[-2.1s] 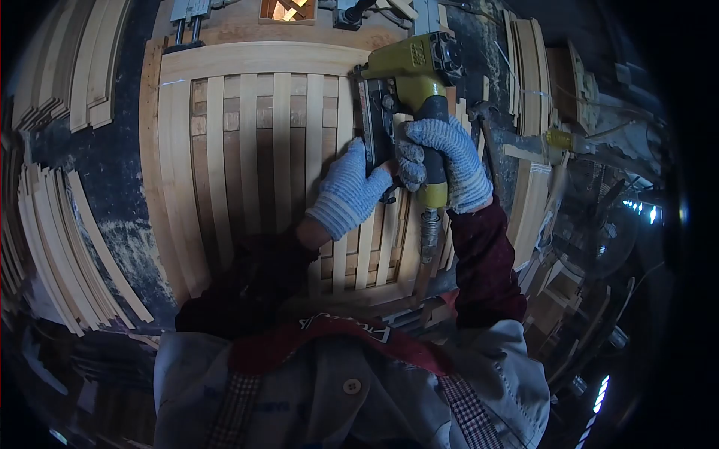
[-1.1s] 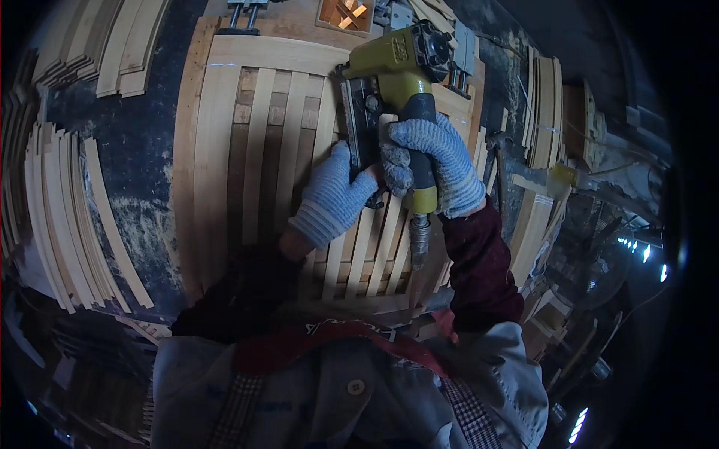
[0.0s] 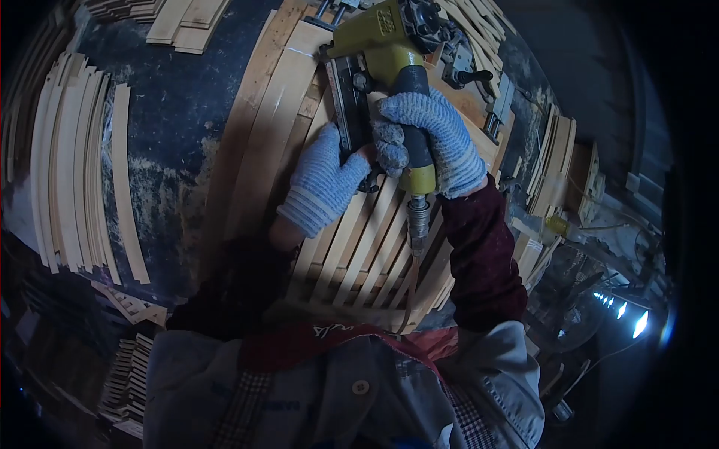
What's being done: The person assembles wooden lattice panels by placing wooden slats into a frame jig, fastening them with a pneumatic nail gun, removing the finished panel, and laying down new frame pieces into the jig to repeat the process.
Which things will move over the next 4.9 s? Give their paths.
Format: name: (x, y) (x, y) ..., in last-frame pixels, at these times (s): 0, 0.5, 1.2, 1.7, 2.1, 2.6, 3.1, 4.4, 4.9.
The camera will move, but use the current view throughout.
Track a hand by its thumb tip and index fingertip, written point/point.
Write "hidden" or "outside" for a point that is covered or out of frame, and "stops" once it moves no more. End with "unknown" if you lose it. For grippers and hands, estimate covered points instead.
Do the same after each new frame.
green pneumatic nail gun: (389, 81) (376, 65) (515, 229) (495, 244) hidden hidden hidden (491, 250) (491, 250)
bunch of thin wooden slats: hidden hidden hidden hidden hidden hidden (104, 205) (142, 225) (197, 266)
left hand: (375, 150)/(361, 141) (360, 139)/(344, 129) (87, 230)/(69, 229) (117, 260)/(91, 264) (119, 265)/(90, 267) (120, 253)/(96, 254) (101, 260)/(85, 246) (127, 274)/(109, 258) (141, 256)/(137, 235)
right hand: (392, 101)/(381, 113) (363, 86)/(362, 89) (482, 275)/(482, 271) (483, 285)/(487, 276) (470, 256)/(481, 239) (427, 232)/(446, 204) (402, 251)/(421, 222) (139, 255)/(145, 235) (212, 305)/(205, 277)

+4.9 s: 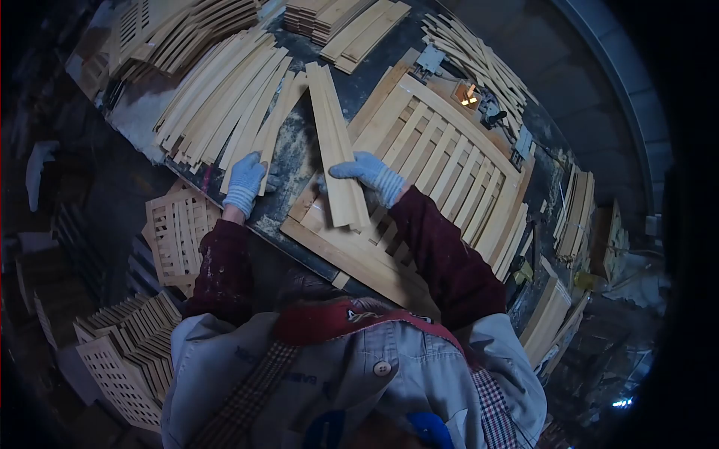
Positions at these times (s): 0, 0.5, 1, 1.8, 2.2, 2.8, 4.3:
bunch of thin wooden slats: (335, 146) (439, 167) (433, 190) (438, 177) (448, 173) (433, 189) (442, 190)
left hand: (265, 163)/(265, 153) (259, 171)/(253, 156) (385, 215)/(393, 201) (410, 226)/(417, 219) (432, 190)/(439, 175) (419, 197)/(426, 187) (418, 170)/(418, 166)
right hand: (332, 171)/(326, 168) (464, 213)/(468, 204) (462, 224)/(461, 214) (464, 212)/(461, 202) (471, 203)/(468, 200) (459, 205)/(465, 189) (481, 182)/(480, 171)

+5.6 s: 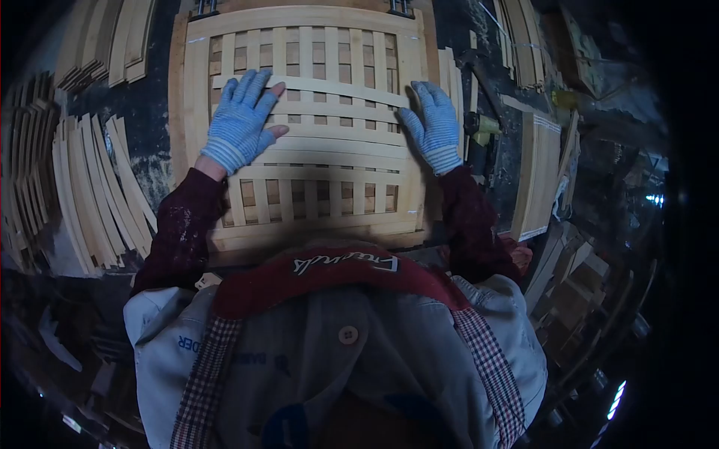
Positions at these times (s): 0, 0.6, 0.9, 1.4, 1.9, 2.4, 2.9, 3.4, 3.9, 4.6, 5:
bunch of thin wooden slats: (320, 129) (312, 142) (305, 152) (306, 158) (297, 152) (295, 147) (303, 146) (311, 143) (309, 136) (311, 124) (299, 113)
left hand: (284, 125)/(279, 82) (293, 125)/(281, 79) (288, 136)/(272, 91) (290, 126)/(292, 95) (248, 97)/(257, 83) (244, 94)/(256, 81) (310, 135)/(300, 85) (324, 171)/(322, 119) (304, 158)/(295, 110) (291, 116)/(275, 74) (282, 119)/(261, 77)
right hand: (400, 109)/(412, 83) (365, 164)/(389, 117) (354, 186)/(375, 135) (338, 189)/(358, 141) (339, 181)/(362, 140) (335, 153)/(362, 112) (334, 128)/(359, 88) (335, 116)/(358, 77) (341, 166)/(370, 122) (337, 140)/(366, 101) (339, 115)/(364, 79)

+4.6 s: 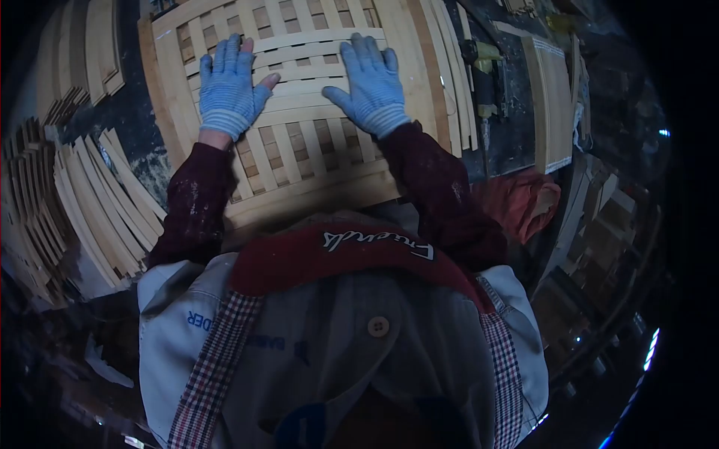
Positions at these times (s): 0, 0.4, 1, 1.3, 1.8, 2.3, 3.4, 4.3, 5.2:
wooden lattice panel: (298, 79) (298, 79) (298, 79) (298, 79) (298, 79) (298, 79) (283, 88) (23, 193) (7, 240)
bunch of thin wooden slats: (299, 81) (282, 71) (266, 70) (285, 71) (285, 71) (285, 71) (280, 73) outside (3, 236)
single thin wooden slat: hidden (125, 204) (123, 195) (255, 164) (292, 136) (311, 126) (305, 132) (23, 312) (16, 271)
left hand: (273, 76)/(247, 41) (262, 78)/(231, 44) (124, 195)/(121, 198) (275, 150)/(281, 126) (305, 132)/(312, 119) (316, 139)/(320, 117) (228, 182)/(207, 166) (53, 308)/(56, 297) (34, 277)/(37, 273)
right hand: (327, 88)/(348, 43) (324, 64)/(339, 23) (324, 61)/(340, 20) (342, 129)/(312, 86) (341, 135)/(346, 123) (326, 130)/(326, 120) outside (27, 166)/(35, 148) (14, 223)/(17, 210)

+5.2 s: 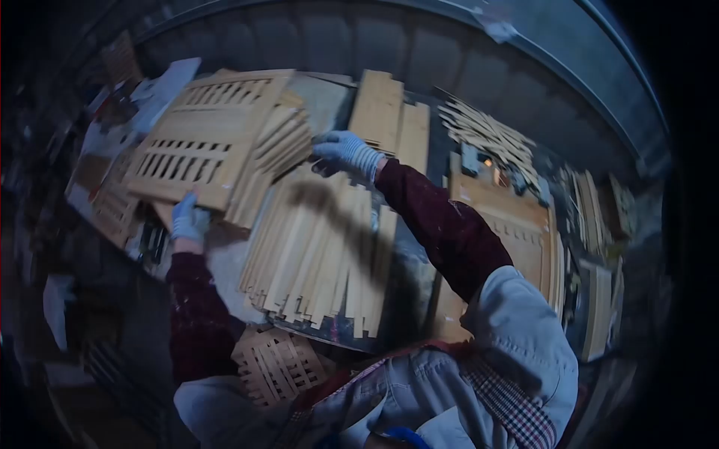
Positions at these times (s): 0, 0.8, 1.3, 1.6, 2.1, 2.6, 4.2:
wooden frame rail with white-marked ends: hidden (594, 313) (595, 308) (577, 265) (521, 210) (513, 194) hidden
wooden frame rail with white-marked ends: hidden (590, 312) (584, 307) (553, 261) (430, 248) (463, 244) (488, 337)
left hand: (187, 189)/(188, 193) (487, 238)/(479, 235) (567, 289)/(561, 283) (580, 276)/(572, 277) (464, 242)/(453, 241) (489, 253)/(480, 256) (414, 179)/(413, 172)
right hand: (314, 148)/(310, 147) (588, 334)/(594, 329) (585, 333)/(585, 328) (574, 297)/(576, 282) (534, 222)/(533, 213) (527, 208)/(527, 198) (508, 340)/(508, 317)

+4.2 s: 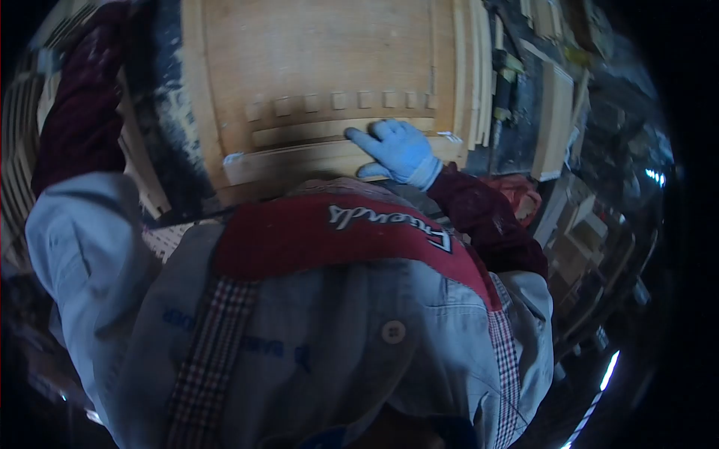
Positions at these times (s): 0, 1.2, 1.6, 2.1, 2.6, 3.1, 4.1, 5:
wide wooden frame board: hidden (379, 19) (388, 110) outside (392, 3) (254, 28) (212, 53) (221, 77)
wide wooden frame board: hidden (395, 21) (411, 94) outside (413, 2) (466, 17) (465, 63) (454, 43)
left hand: outside (338, 126)/(321, 63) (325, 25)/outside (415, 79)/(386, 16) (415, 83)/(377, 52) (185, 54)/(197, 38) (206, 13)/(207, 11) (226, 44)/(226, 44)
right hand: (363, 171)/(354, 130) (355, 30)/(349, 7) (433, 72)/(348, 104) (468, 24)/outside (385, 27)/(377, 2) (454, 10)/(447, 6) (446, 49)/(467, 51) (435, 50)/(471, 45)

